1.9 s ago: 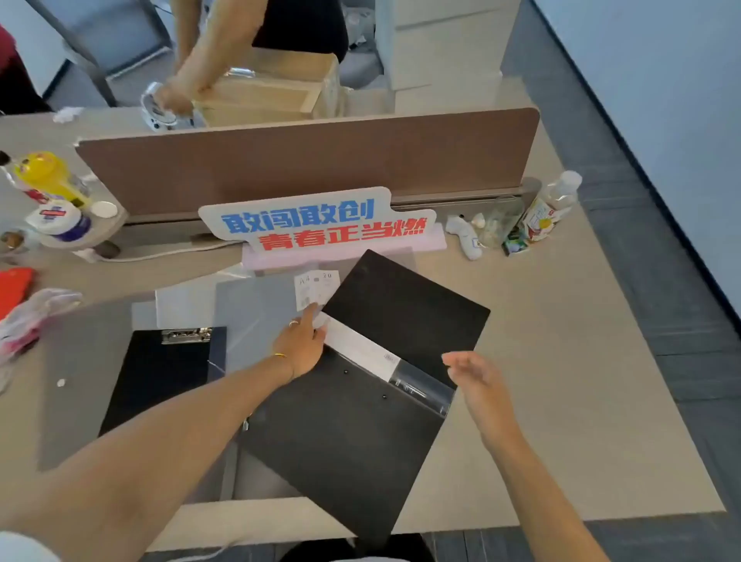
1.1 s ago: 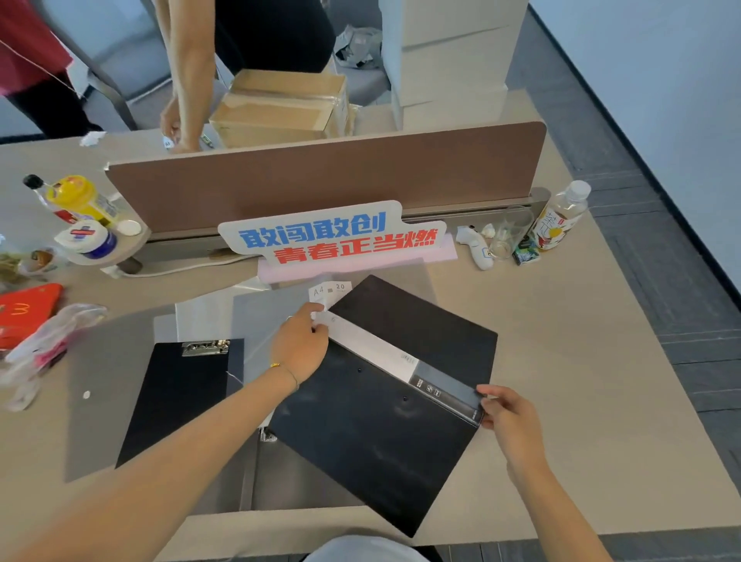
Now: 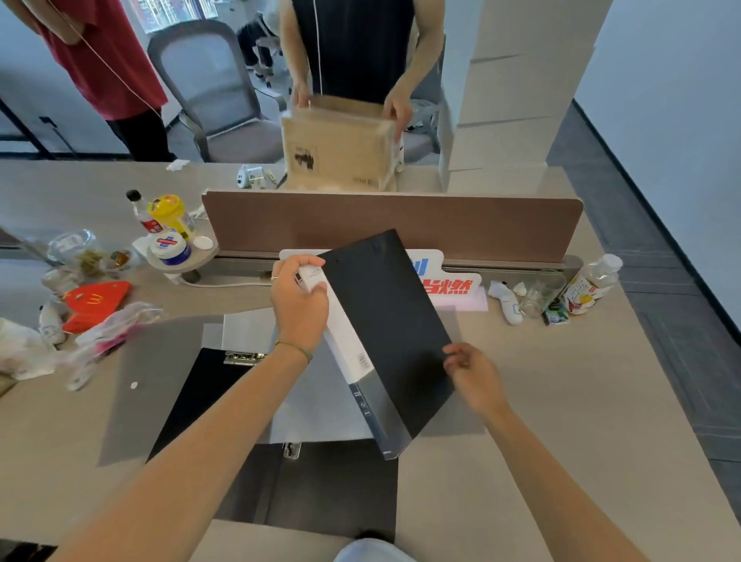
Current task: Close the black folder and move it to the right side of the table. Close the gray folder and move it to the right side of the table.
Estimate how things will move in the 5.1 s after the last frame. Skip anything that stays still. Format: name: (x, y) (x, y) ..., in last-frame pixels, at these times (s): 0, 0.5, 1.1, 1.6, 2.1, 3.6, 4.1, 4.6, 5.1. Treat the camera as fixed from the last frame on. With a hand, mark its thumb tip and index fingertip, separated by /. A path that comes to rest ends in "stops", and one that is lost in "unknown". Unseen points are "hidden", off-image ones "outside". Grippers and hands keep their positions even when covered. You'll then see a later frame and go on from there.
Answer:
black folder with white spine: (382, 336) (367, 353) (491, 382) (617, 436) (617, 430) (509, 415) stops
translucent gray folder: (318, 400) (318, 400) (318, 400) (318, 400) (318, 400) (315, 347) (256, 308) (246, 348) (311, 342)
left hand: (321, 285)/(323, 263) (298, 290)/(283, 258) (439, 364)/(388, 317) (538, 443)/(515, 384) (527, 434)/(513, 395) (328, 366)/(327, 351) (315, 311)/(301, 301) (258, 350)/(253, 320) (276, 344)/(272, 334)
right hand: (449, 366)/(442, 354) (431, 337)/(424, 343) (525, 385)/(525, 373) (589, 463)/(620, 436) (586, 454)/(604, 431) (378, 394)/(379, 368) (320, 380)/(318, 347) (326, 356)/(333, 333) (387, 343)/(389, 323)

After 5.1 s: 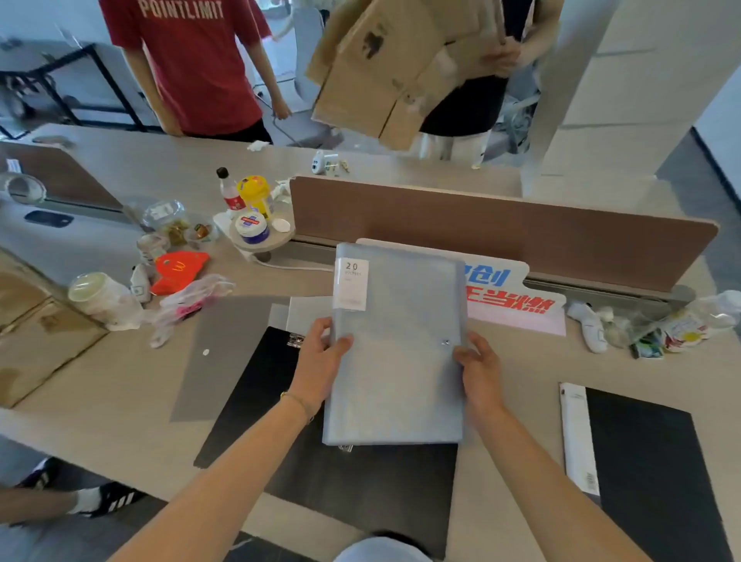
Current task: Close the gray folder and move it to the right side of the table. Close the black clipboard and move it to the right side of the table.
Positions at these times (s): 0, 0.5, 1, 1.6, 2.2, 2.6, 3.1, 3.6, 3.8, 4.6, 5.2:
translucent gray folder: (397, 345) (525, 384) (624, 487) (620, 494) (639, 488) stops
black clipboard folder with metal clips: (336, 458) (336, 458) (336, 458) (336, 458) (336, 458) (336, 458) (336, 458) (336, 458) (332, 425) (344, 438) (391, 439)
left hand: (350, 339)/(346, 327) (482, 364)/(471, 348) (581, 458)/(576, 454) (584, 466)/(578, 456) (537, 439)/(539, 414) (442, 410)/(437, 385) (302, 414)/(298, 393) (243, 407)/(238, 391) (242, 403)/(238, 388) (292, 394)/(298, 372) (368, 434)/(374, 420)
right hand: (460, 354)/(463, 333) (611, 400)/(636, 376) (729, 516)/outside (706, 527)/(715, 501) (667, 490)/(669, 453) (534, 440)/(524, 399) (394, 416)/(388, 382) (333, 431)/(335, 399) (334, 432)/(338, 402) (349, 391)/(346, 372) (442, 429)/(440, 408)

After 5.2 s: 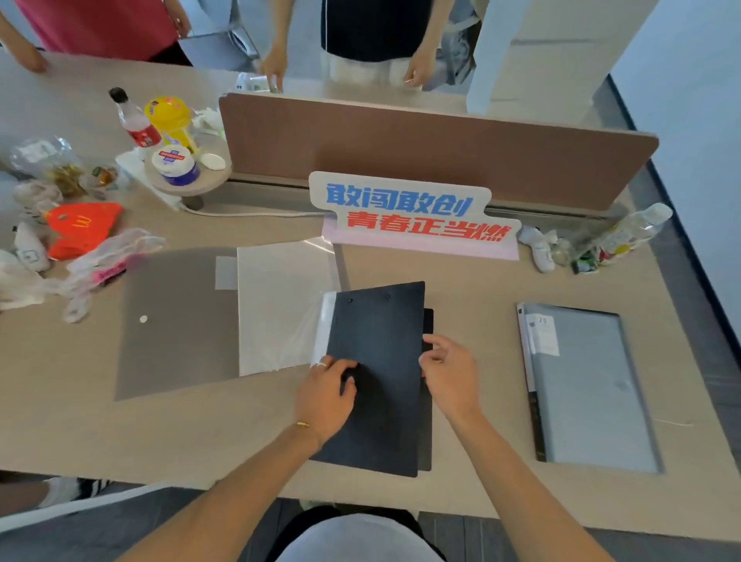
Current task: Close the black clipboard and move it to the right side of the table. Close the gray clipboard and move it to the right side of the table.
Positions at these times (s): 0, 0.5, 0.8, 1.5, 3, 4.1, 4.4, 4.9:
black clipboard folder with metal clips: (373, 377) (373, 382) (375, 377) (476, 369) (609, 388) (558, 348) stops
translucent gray folder with white sheets: (235, 315) (235, 315) (235, 315) (235, 315) (235, 315) (235, 315) (235, 315) (255, 319)
left hand: (352, 375)/(355, 361) (326, 362)/(314, 346) (342, 356)/(331, 349) (432, 346)/(426, 321) (549, 353)/(523, 328) (270, 335)/(251, 307) (190, 348)/(175, 337) (147, 351)/(133, 347)
right hand: (425, 358)/(420, 339) (423, 394)/(421, 379) (424, 400)/(421, 379) (529, 360)/(545, 337) (625, 381)/(638, 358) (340, 327)/(336, 292) (268, 336)/(265, 305) (268, 354)/(270, 327)

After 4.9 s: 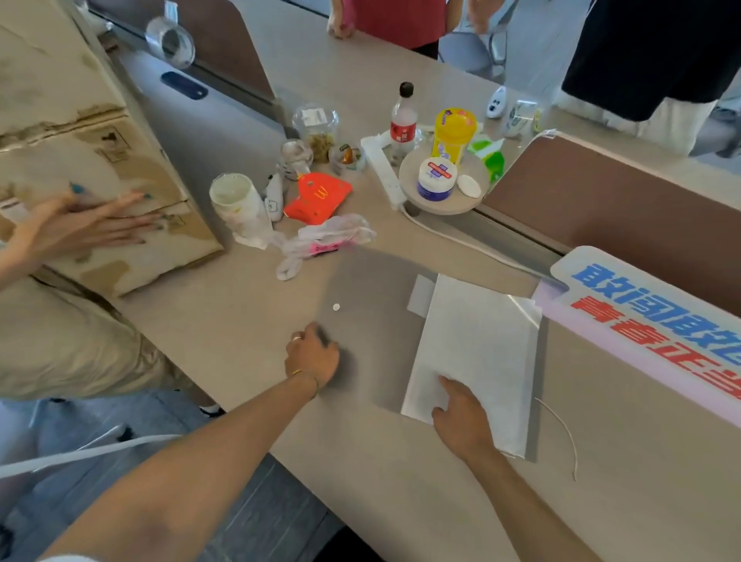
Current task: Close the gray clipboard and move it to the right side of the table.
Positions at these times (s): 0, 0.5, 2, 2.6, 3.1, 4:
translucent gray folder with white sheets: (419, 348) (423, 347) (477, 386) (469, 384) (521, 397) outside
left hand: (332, 344)/(319, 330) (320, 330)/(314, 328) (451, 390)/(443, 362) (451, 358)/(453, 356) (518, 374)/(528, 373) outside
right hand: (439, 410)/(445, 378) (438, 413)/(447, 379) (546, 418)/(562, 384) (523, 432)/(528, 402) (616, 446)/(615, 434) outside

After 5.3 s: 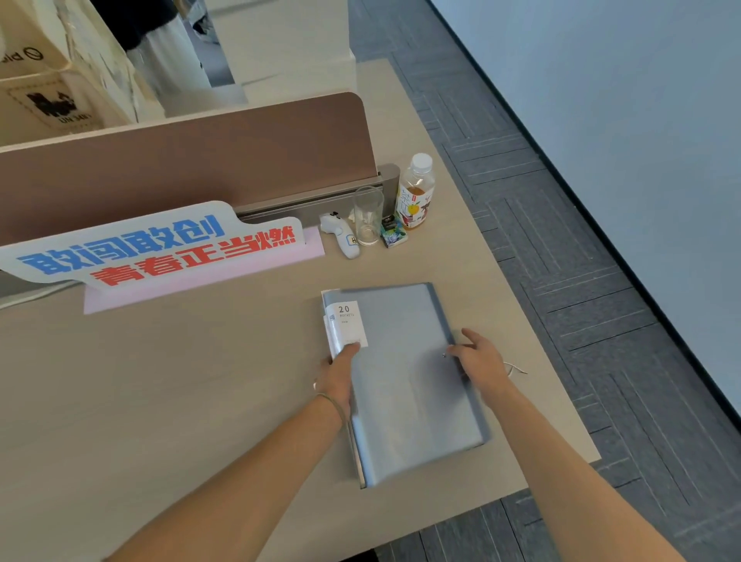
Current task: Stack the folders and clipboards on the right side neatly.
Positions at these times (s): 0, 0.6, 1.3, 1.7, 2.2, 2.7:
black clipboard folder with metal clips: hidden (400, 256) (297, 264) hidden hidden hidden
translucent gray folder with white sheets: (408, 380) (370, 345) (303, 329) (201, 353) stops
left hand: (359, 345)/(352, 353) (320, 357)/(306, 312) (236, 357)/(242, 323) (128, 364)/(145, 353) (140, 330)/(139, 335) (140, 326)/(136, 334)
right hand: (447, 351)/(461, 333) (438, 331)/(428, 330) (383, 302)/(372, 309) (270, 288)/(256, 295) (245, 300)/(242, 294) (248, 308)/(253, 309)

